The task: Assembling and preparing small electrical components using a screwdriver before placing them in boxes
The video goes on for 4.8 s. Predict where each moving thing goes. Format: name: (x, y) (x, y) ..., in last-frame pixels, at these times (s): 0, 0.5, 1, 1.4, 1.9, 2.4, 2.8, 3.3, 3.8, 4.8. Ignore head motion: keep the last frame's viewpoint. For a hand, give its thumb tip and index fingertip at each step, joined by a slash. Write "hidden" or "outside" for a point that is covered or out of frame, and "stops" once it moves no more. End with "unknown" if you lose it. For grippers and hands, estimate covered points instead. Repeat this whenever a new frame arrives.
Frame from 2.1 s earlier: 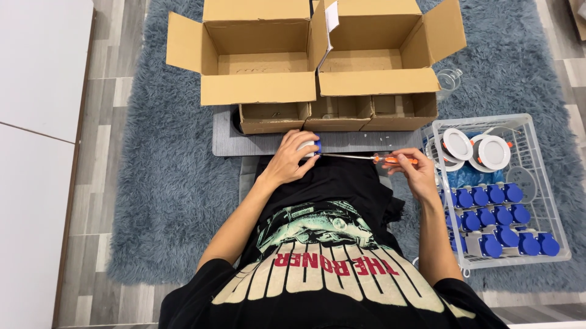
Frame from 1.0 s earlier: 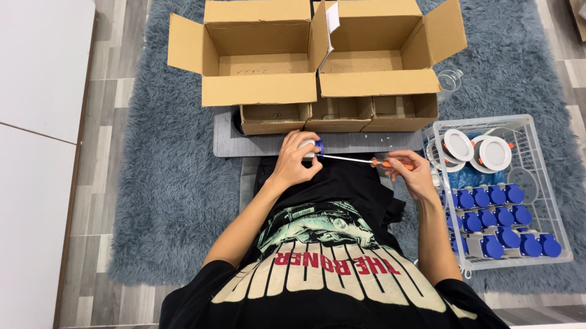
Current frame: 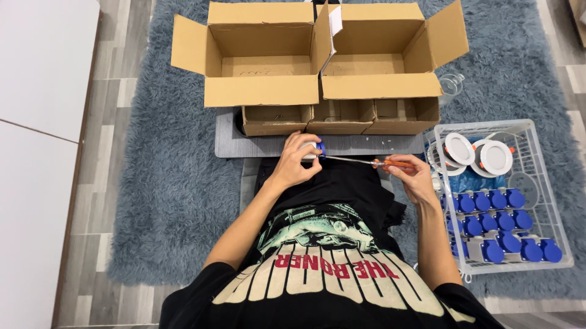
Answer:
orange-handled screwdriver: (375, 163) (376, 163) (378, 162) (379, 163) (366, 175) (333, 188) (331, 188) (331, 188) (327, 185) (327, 185)
blue socket head with black core: (320, 149) (322, 149) (322, 147) (324, 142) (325, 150) (325, 150) (322, 151) (317, 151) (317, 169) (295, 161)
left hand: (318, 160)/(319, 154) (318, 160)/(320, 154) (321, 158)/(321, 153) (328, 157)/(328, 153) (297, 129)/(291, 131) (306, 139)/(302, 138) (315, 168)/(328, 148) (318, 166)/(325, 146) (325, 181)/(327, 164) (308, 170)/(292, 157)
right hand: (388, 167)/(392, 157) (389, 165)/(394, 153) (398, 159)/(393, 157) (399, 160)/(393, 158) (385, 167)/(379, 167) (351, 184)/(347, 181) (345, 193)/(343, 185) (343, 192)/(341, 184) (342, 168)/(337, 159) (420, 116)/(413, 111)

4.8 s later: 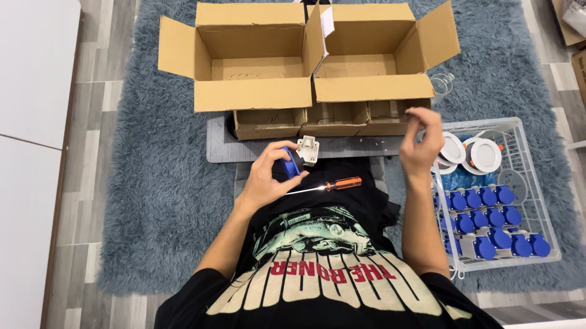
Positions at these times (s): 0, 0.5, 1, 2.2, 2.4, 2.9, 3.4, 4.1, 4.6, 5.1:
blue socket head with black core: (292, 164) (280, 158) (267, 152) (268, 162) (268, 161) (265, 161) (265, 161) (265, 162) (267, 160) (267, 157)
black gasket ring: (407, 117) (389, 112) stops
left hand: (304, 172)/(289, 159) (295, 167)/(278, 151) (254, 152)/(263, 137) (281, 152)/(281, 156) (282, 151)/(280, 155) (277, 147)/(276, 157) (277, 146)/(277, 158) (277, 147)/(277, 158) (279, 144)/(279, 154) (278, 141)/(278, 150)
right hand: (415, 115)/(408, 110) (368, 145)/(367, 137) (330, 197)/(328, 187) (340, 189)/(340, 177) (337, 193)/(331, 187) (331, 196)/(322, 198) (326, 200)/(322, 194) (328, 200)/(321, 200) (331, 198)/(323, 195) (329, 199)/(324, 191)

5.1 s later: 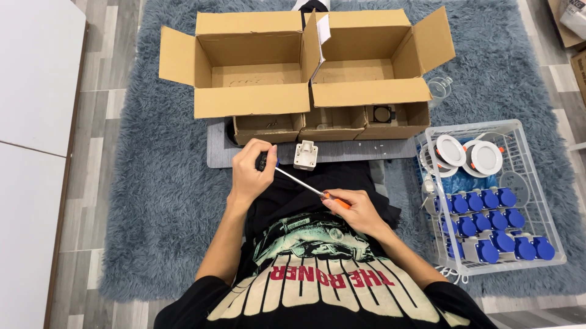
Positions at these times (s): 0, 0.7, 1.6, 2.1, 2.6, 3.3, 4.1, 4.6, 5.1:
right hand: (326, 202)/(322, 194) (329, 200)/(327, 208) (330, 201)/(320, 203) (327, 204)/(326, 192) (328, 201)/(324, 209) (328, 202)/(320, 208) (320, 204)/(314, 197) (319, 204)/(313, 199) (325, 203)/(321, 211)

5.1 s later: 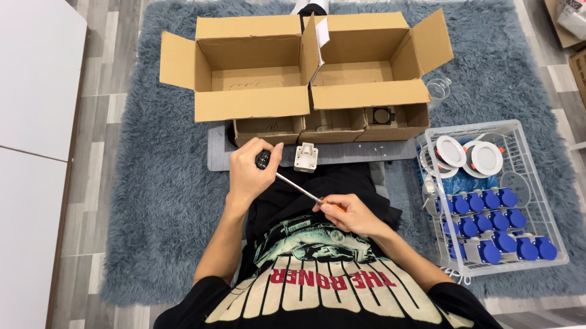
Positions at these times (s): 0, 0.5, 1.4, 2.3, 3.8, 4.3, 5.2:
orange-handled screwdriver: (319, 201) (316, 197) (315, 193) (313, 192) (321, 187) stops
blue socket head with black core: (263, 160) (258, 158) (257, 158) (245, 158) (309, 193) (312, 200) (309, 176)
left hand: (281, 145)/(273, 159) (273, 142)/(268, 156) (271, 140)/(269, 155) (269, 166)/(254, 147) (301, 174)/(317, 184) (302, 186)/(313, 205) (313, 191)/(307, 167)
right hand: (325, 204)/(321, 212) (321, 202)/(318, 210) (318, 203)/(316, 193) (320, 198)/(318, 187) (306, 208)/(312, 178) (334, 190)/(320, 185) (311, 191)/(321, 163)

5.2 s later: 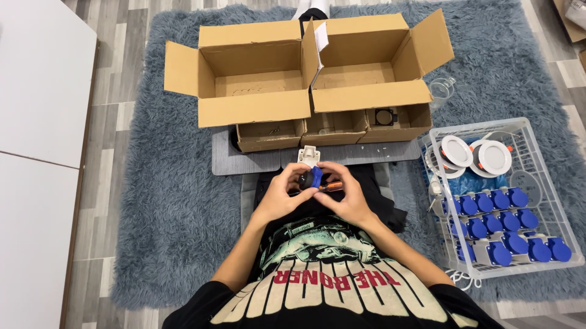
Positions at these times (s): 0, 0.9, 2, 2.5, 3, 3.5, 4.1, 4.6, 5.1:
orange-handled screwdriver: (321, 188) (321, 188) (321, 188) (321, 188) (321, 188) (321, 188) (330, 191) (334, 188) (334, 169)
blue socket head with black core: (311, 178) (315, 188) (314, 186) (310, 188) (311, 187) (307, 176) (258, 91) (233, 96) (233, 96)
left hand: (315, 193)/(309, 169) (313, 203)/(311, 175) (315, 201)/(311, 172) (310, 192)/(311, 175) (318, 199)/(314, 178) (312, 188)/(311, 164) (257, 95)/(251, 79) (306, 180)/(308, 172) (335, 175)/(334, 169)
right hand: (313, 193)/(322, 166) (314, 199)/(314, 175) (319, 193)/(318, 173) (315, 196)/(312, 183) (322, 192)/(318, 173) (329, 193)/(326, 170) (326, 203)/(327, 186) (339, 195)/(334, 187) (337, 183)/(336, 177)

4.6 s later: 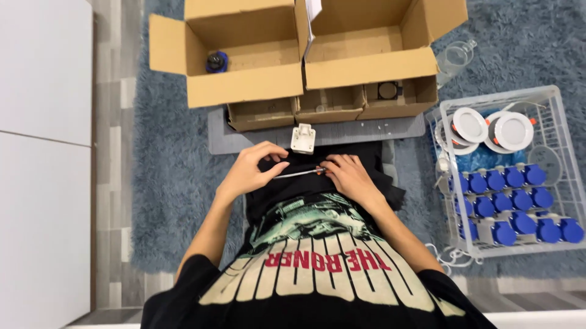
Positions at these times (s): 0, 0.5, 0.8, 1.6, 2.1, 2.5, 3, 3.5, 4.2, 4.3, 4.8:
orange-handled screwdriver: (317, 171) (321, 157) (324, 149) (321, 162) (325, 161) (325, 164) (321, 159) (316, 163) stops
left hand: (283, 165)/(285, 157) (322, 155)/(323, 147) (312, 153)/(312, 149) (314, 165)/(315, 163) (318, 162)/(318, 162) (317, 166)/(317, 165) (315, 163)/(314, 162) (309, 167)/(308, 166) stops
right hand: (327, 174)/(323, 166) (326, 162)/(326, 155) (331, 157)/(333, 152) (351, 114)/(355, 104) (343, 128)/(349, 109) (344, 132)/(350, 119) (342, 126)/(352, 109) (373, 134)/(379, 122) (382, 123)/(380, 122) (382, 122)/(380, 120) (340, 133)/(344, 120)

